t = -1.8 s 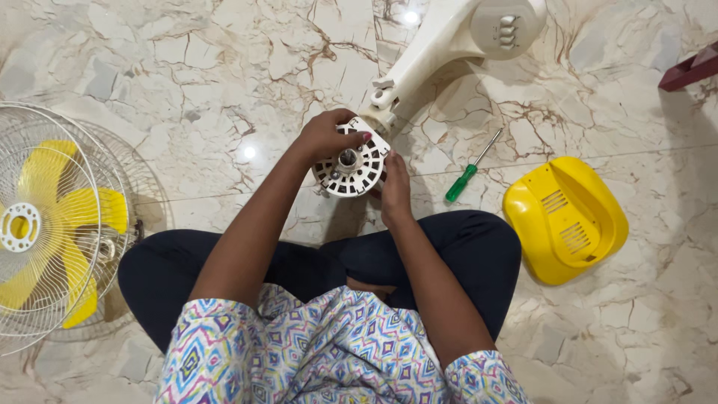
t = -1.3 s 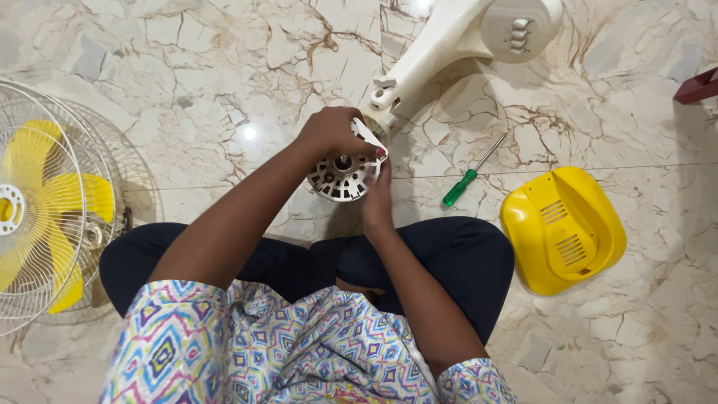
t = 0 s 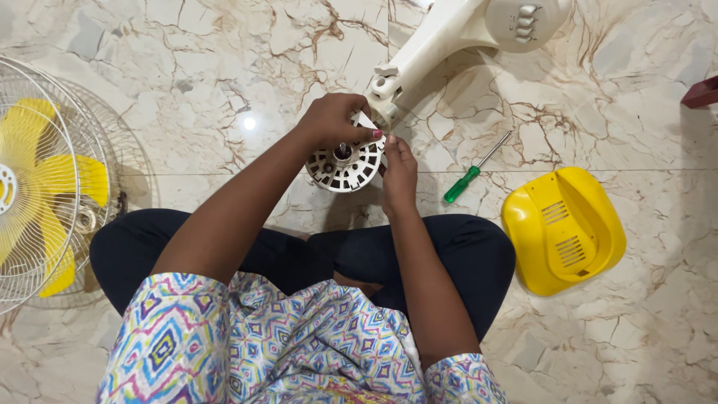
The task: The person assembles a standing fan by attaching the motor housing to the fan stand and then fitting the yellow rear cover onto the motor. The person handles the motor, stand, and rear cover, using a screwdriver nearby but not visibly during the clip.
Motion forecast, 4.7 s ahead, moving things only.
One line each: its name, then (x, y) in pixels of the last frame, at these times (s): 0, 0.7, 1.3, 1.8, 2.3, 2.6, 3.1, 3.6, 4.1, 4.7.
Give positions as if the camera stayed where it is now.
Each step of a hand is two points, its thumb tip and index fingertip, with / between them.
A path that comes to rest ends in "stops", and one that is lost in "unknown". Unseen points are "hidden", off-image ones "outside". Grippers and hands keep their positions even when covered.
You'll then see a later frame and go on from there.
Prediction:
white fan motor housing with attached stand: (344, 157) (348, 149) (341, 148) (342, 157) (344, 145) (334, 134) (339, 139) (358, 137) (346, 142) (350, 143)
left hand: (377, 140)/(366, 118) (336, 123)/(338, 116) (333, 116)/(342, 106) (326, 117)/(337, 108) (324, 106)/(338, 110) (307, 91)/(340, 102) (291, 90)/(328, 98) (311, 108)/(324, 87) (334, 132)/(343, 104) (323, 142)/(330, 114)
right hand: (393, 139)/(380, 137) (387, 133)/(386, 132) (350, 112)/(360, 106) (355, 124)/(362, 118) (351, 108)/(360, 105) (355, 107)/(357, 98) (327, 126)/(320, 101) (301, 146)/(309, 136) (292, 146)/(298, 108) (293, 177)/(287, 159)

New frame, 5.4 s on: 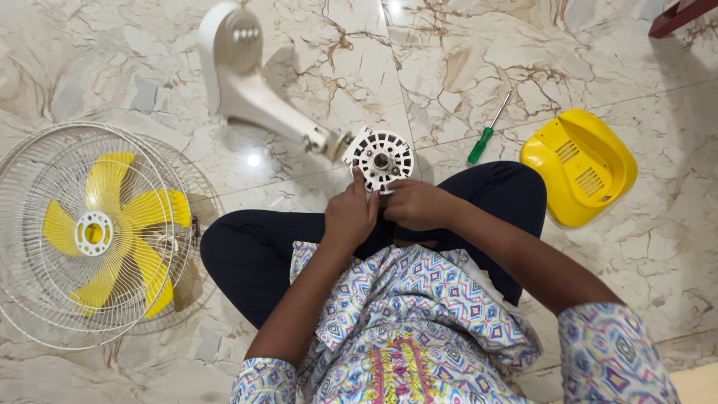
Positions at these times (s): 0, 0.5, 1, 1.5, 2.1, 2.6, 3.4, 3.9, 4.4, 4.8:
white fan motor housing with attached stand: (379, 160) (384, 167) (384, 176) (383, 180) (387, 175) (388, 162) (386, 157) stops
left hand: (377, 193)/(355, 168) (399, 124)/(391, 124) (403, 138)/(390, 150) (392, 140)/(386, 143) (388, 135)/(386, 136) (377, 127)/(374, 128) (395, 121)/(391, 130) (394, 120)/(389, 130) (392, 121)/(390, 122) (398, 116)/(391, 118)
right hand: (397, 220)/(392, 217) (419, 135)/(407, 145) (415, 141)/(409, 159) (406, 139)/(405, 158) (427, 162)/(413, 161) (416, 147)/(406, 144) (398, 162)/(403, 133) (401, 165)/(398, 136) (399, 165)/(398, 136) (400, 152)/(401, 128)

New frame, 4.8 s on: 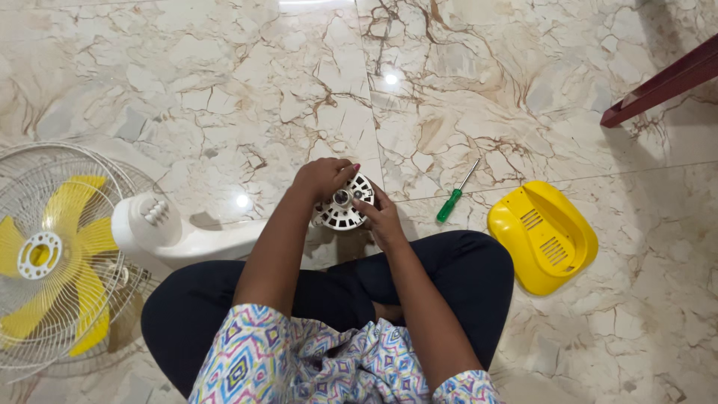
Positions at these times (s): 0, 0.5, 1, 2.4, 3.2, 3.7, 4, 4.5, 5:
white fan motor housing with attached stand: (342, 202) (335, 200) (337, 203) (335, 203) (334, 205) (336, 214) (335, 216) (333, 218) (333, 212)
left hand: (356, 167)/(351, 169) (347, 163)/(342, 176) (348, 169)/(339, 171) (329, 174)/(330, 186) (330, 173)/(327, 184) (352, 164)/(344, 181) (354, 172)/(345, 184) (354, 172)/(346, 183) (347, 156)/(343, 164)
right hand: (355, 201)/(360, 179) (350, 196)/(356, 182) (364, 188)/(356, 179) (356, 178)/(354, 189) (357, 178)/(358, 190) (357, 176)/(356, 195) stops

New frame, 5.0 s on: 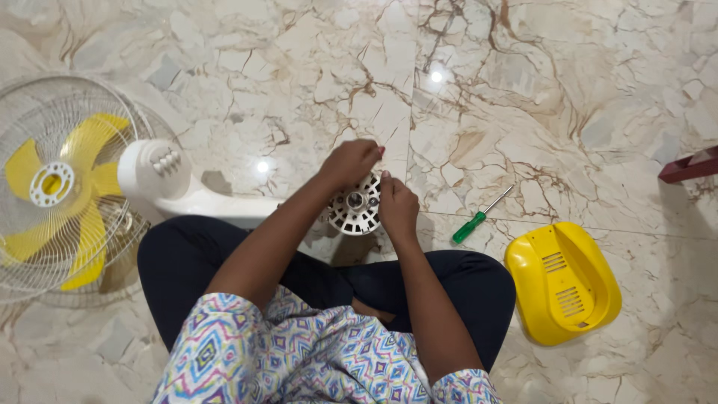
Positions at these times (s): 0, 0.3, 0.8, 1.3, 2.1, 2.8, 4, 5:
left hand: (383, 149)/(376, 156) (352, 173)/(348, 168) (361, 166)/(357, 177) (357, 166)/(353, 178) (345, 169)/(344, 162) (354, 218)/(348, 175) (372, 219)/(382, 192) (367, 220)/(384, 195)
right hand: (386, 173)/(382, 194) (388, 173)/(381, 192) (385, 175)/(377, 187) (379, 175)/(372, 188) (390, 181)/(380, 181) (380, 205)/(375, 192) (382, 213)/(379, 211) (378, 214)/(384, 205)

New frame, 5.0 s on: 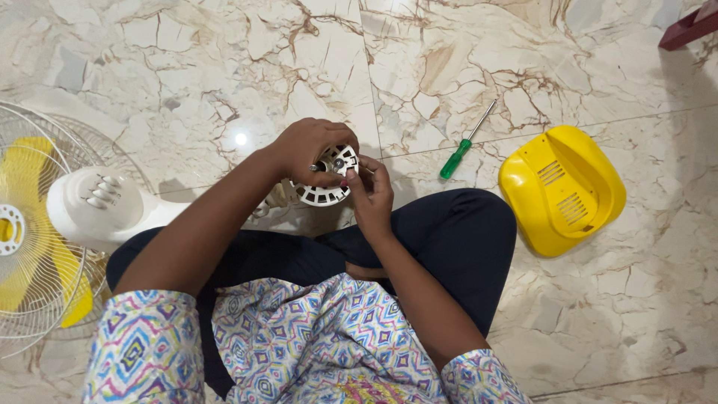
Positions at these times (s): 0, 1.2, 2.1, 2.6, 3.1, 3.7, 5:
white fan motor housing with attached stand: (325, 174) (328, 171) (333, 156) (404, 151) (370, 165) (333, 175) (306, 173)
left hand: (337, 184)/(350, 152) (342, 180)/(352, 136) (338, 148)/(314, 118) (317, 146)/(315, 61) (290, 125)/(321, 69) (251, 170)/(261, 115) (254, 182)/(253, 131)
right hand: (350, 173)/(355, 161) (351, 173)/(357, 160) (362, 136)/(358, 141) (445, 225)/(537, 142) (394, 230)/(410, 141) (365, 239)/(308, 165) (335, 228)/(274, 152)

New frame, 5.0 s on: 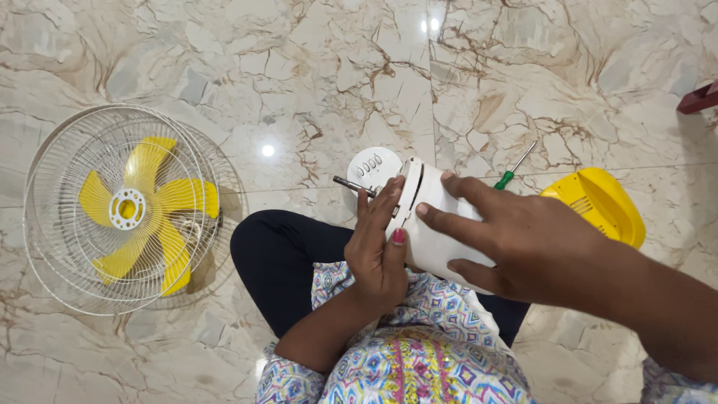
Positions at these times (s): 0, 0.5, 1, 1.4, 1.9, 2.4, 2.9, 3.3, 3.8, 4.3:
white fan motor housing with attached stand: (438, 227) (436, 231) (437, 235) (433, 256) (447, 274) (451, 273) (451, 276) (494, 287) (507, 285) (500, 285)
left hand: (395, 229)/(396, 190) (393, 228)/(395, 193) (442, 245)/(403, 189) (412, 242)/(391, 195) (469, 238)/(435, 196) (476, 230)/(447, 197) (470, 227)/(446, 198) (519, 232)/(498, 199) (541, 232)/(528, 209) (513, 253)/(503, 215)
right hand: (455, 270)/(416, 209) (452, 276)/(414, 212) (444, 271)/(426, 212) (450, 240)/(439, 195) (464, 261)/(459, 220) (458, 199)/(441, 173) (456, 202)/(447, 178) (543, 324)/(496, 176) (530, 261)/(519, 184) (522, 261)/(519, 194)

